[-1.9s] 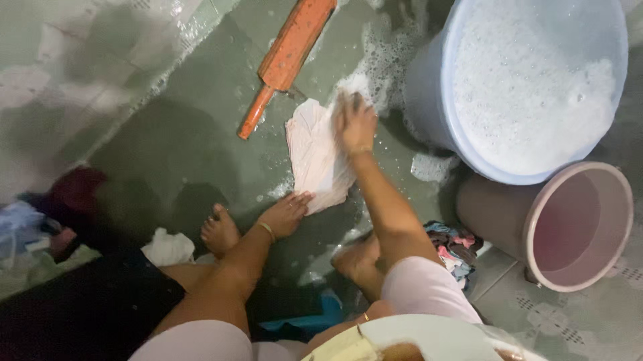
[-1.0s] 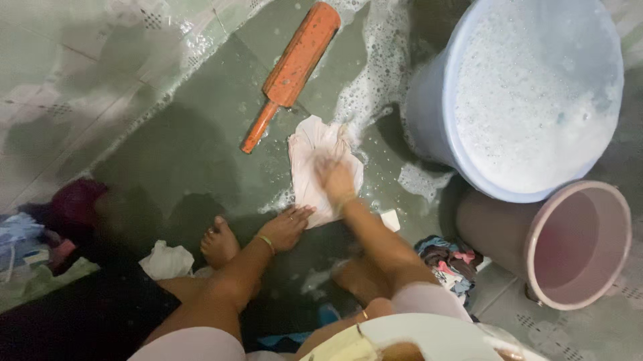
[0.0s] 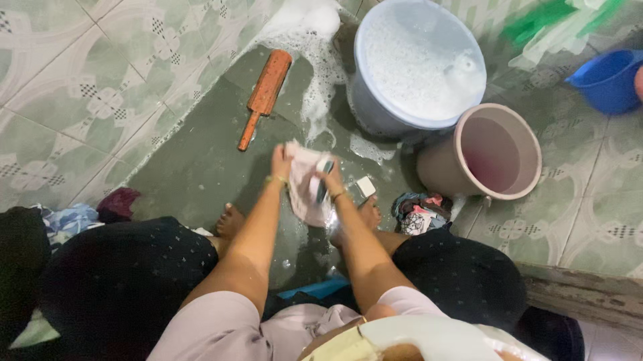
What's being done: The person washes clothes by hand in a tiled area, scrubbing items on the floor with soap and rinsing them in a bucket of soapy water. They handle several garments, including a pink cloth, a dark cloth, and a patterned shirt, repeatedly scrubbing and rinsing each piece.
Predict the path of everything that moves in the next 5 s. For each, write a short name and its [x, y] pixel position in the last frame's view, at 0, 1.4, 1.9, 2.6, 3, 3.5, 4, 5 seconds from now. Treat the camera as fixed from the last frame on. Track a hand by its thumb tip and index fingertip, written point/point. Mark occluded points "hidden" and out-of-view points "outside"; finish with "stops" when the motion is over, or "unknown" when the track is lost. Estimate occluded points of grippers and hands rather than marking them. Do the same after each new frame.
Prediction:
pale pink cloth: [306, 185] [305, 163] [307, 151] [302, 145] [330, 139] [318, 154] [319, 150] [323, 154]
oval grey-blue scrub brush: [323, 178] [331, 116] [303, 167] [367, 147] stops
left hand: [296, 152]/[290, 142] [296, 197]/[308, 183] [298, 195]/[306, 182] [300, 176]/[303, 165] [334, 145]/[334, 135] [326, 154]/[322, 146] [339, 156]/[344, 159] [332, 157]/[346, 155]
right hand: [313, 170]/[328, 152] [318, 133]/[319, 124] [308, 147]/[307, 139] [339, 156]/[358, 140] [359, 170]/[340, 170] [346, 160]/[332, 158] [336, 171]/[345, 155] [346, 167]/[355, 147]

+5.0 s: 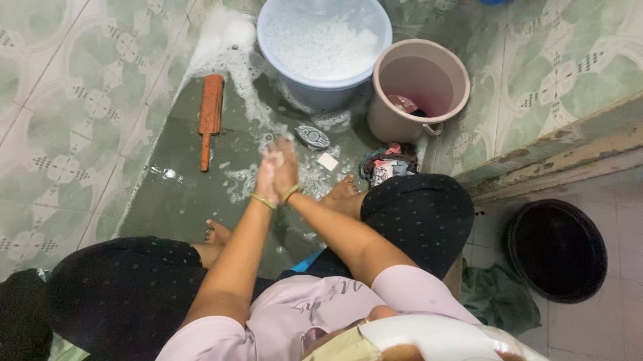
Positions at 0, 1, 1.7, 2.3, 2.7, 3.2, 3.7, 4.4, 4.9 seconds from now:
pale pink cloth: [275, 159] [266, 142] [182, 184] stops
dark brown garment: hidden hidden [397, 162] [397, 162] [391, 153] [284, 147] [265, 164] [269, 164] [276, 166]
left hand: [263, 155]/[278, 149] [259, 126]/[270, 132] [249, 151]/[240, 139] [380, 168]/[382, 169] [379, 145]/[377, 142] [290, 133]/[297, 122] [230, 163]/[228, 154] [253, 165]/[246, 145] [248, 154]/[246, 148]
right hand: [270, 157]/[273, 137] [297, 156]/[294, 159] [293, 175]/[299, 171] [295, 182]/[298, 177] [295, 182]/[298, 179] [288, 162]/[288, 157] [280, 154]/[277, 141] [288, 158]/[287, 160] [285, 154]/[289, 148]

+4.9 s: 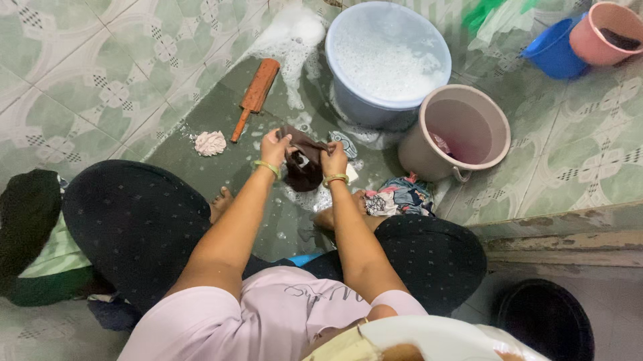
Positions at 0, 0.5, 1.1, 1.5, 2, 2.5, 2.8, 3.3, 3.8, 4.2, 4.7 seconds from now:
dark brown garment: [303, 160] [308, 174] [304, 166] [308, 170] [306, 159] [312, 169] [299, 177] [285, 152] [289, 135] [297, 143] [293, 114]
left hand: [289, 136]/[289, 131] [299, 164]/[303, 152] [301, 152]/[299, 154] [293, 154]/[290, 142] [274, 151]/[279, 151] [303, 170]/[294, 178] [253, 170]/[254, 164] [255, 128]/[252, 126] [252, 98]/[252, 101] [246, 133]/[242, 121] [242, 124]/[239, 106]
right hand: [321, 149]/[326, 145] [305, 145]/[307, 157] [322, 140]/[326, 149] [314, 142]/[315, 149] [324, 141]/[330, 139] [343, 143]/[337, 142] [321, 164]/[326, 169] [325, 156]/[326, 155] [341, 138]/[337, 133] [343, 155]/[348, 142] [341, 107]/[342, 101]

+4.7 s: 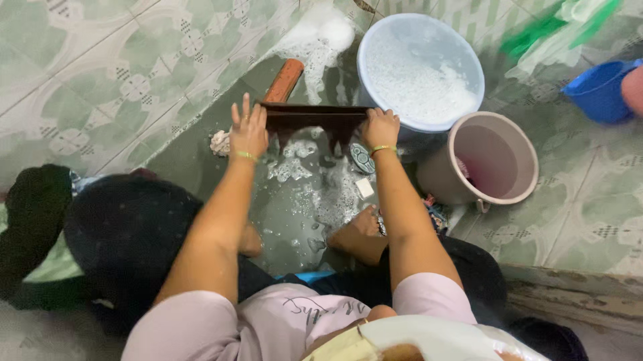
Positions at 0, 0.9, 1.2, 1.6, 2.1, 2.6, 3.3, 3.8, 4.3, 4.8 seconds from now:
white soap bar: [365, 188] [316, 150] [315, 154] [310, 149] [305, 143] [334, 117] [336, 126] [312, 140] [283, 157] [297, 122]
dark brown garment: [313, 120] [314, 135] [314, 135] [314, 135] [316, 133] [314, 138] [314, 139] [313, 137] [315, 131] [320, 130]
left hand: [263, 130]/[262, 111] [302, 187]/[291, 166] [303, 188]/[293, 168] [308, 186]/[297, 168] stops
right hand: [368, 123]/[369, 116] [319, 150]/[333, 135] [400, 83]/[411, 73] [305, 149]/[302, 148] [305, 151]/[306, 147] [327, 117]/[331, 116] [336, 126]/[337, 125] [315, 124]/[314, 120] [283, 150]/[279, 132] [296, 129]/[298, 114]

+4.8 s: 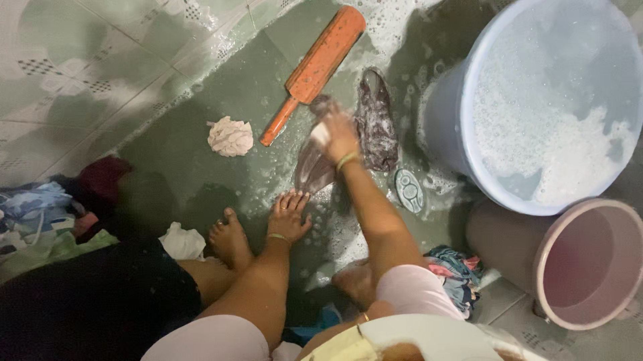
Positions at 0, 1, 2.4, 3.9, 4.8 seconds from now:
white soap bar: [320, 134] [331, 151] [396, 124] [377, 111] [309, 166]
dark brown garment: [350, 142] [353, 140] [347, 116] [337, 136] [343, 135]
left hand: [308, 217]/[305, 194] [309, 216]/[306, 192] [324, 119]/[315, 102] [306, 213]/[309, 188] [306, 208]/[310, 185]
right hand: [316, 141]/[326, 117] [326, 149]/[345, 125] [380, 128]/[389, 118] [361, 112]/[364, 106] [325, 149]/[330, 145]

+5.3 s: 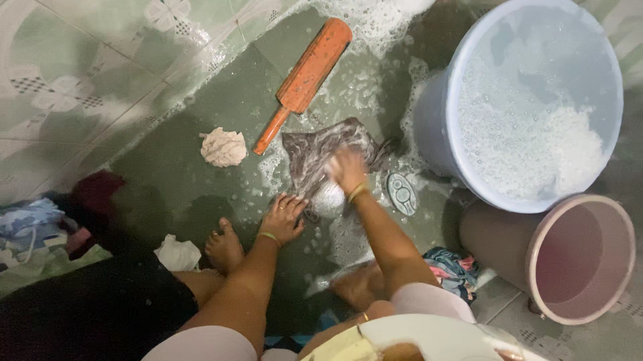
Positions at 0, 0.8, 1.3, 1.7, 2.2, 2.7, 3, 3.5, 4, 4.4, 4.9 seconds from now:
white soap bar: [335, 163] [311, 220] [334, 262] [356, 301] stops
dark brown garment: [323, 152] [302, 192] [336, 232] [316, 247] [354, 267] [352, 235] [348, 243] [335, 254] [357, 232] [367, 248] [385, 257]
left hand: [301, 222]/[304, 199] [296, 236]/[303, 202] [328, 229]/[336, 216] [309, 223]/[324, 202] [350, 241]/[373, 229] [349, 226]/[373, 215] [342, 212]/[370, 210] [345, 220]/[362, 226] [355, 217]/[370, 215] [334, 228]/[334, 209] [332, 210]/[334, 200]
right hand: [327, 168]/[332, 158] [304, 224]/[309, 211] [366, 235]/[342, 221] [325, 259]/[340, 237] [357, 281]/[365, 256] [350, 245]/[366, 224] [350, 265]/[366, 240] [325, 274]/[338, 262] [379, 238]/[358, 249] [468, 262]/[453, 255] [538, 304]/[522, 295]

